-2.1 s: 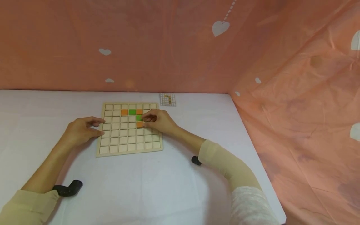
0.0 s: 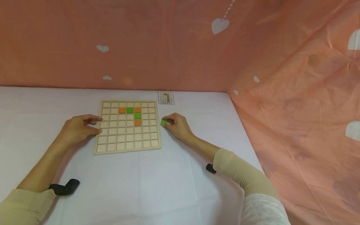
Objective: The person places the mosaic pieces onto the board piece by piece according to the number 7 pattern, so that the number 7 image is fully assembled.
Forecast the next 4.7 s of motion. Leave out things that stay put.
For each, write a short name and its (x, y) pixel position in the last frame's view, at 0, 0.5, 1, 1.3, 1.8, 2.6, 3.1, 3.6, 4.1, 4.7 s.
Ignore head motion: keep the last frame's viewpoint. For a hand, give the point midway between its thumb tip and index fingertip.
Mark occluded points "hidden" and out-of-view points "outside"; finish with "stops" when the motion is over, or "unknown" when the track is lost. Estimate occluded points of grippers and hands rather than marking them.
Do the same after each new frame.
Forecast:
green square mosaic tile: (164, 122) (162, 120) (156, 121) (149, 123) (140, 128) stops
right hand: (160, 123) (159, 121) (152, 122) (146, 124) (136, 129) (134, 131) (135, 130) (146, 124) (160, 124) (169, 127)

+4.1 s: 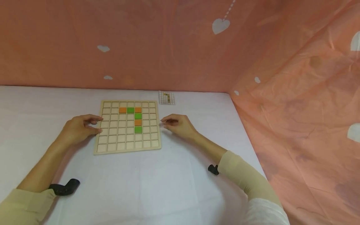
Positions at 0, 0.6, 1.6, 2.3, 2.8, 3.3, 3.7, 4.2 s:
orange square mosaic tile: (171, 128) (171, 128) (170, 128) (165, 126) (151, 130) (143, 134) (141, 136) (140, 137)
right hand: (160, 124) (169, 127) (168, 128) (163, 126) (150, 130) (141, 136) (139, 137) (138, 138)

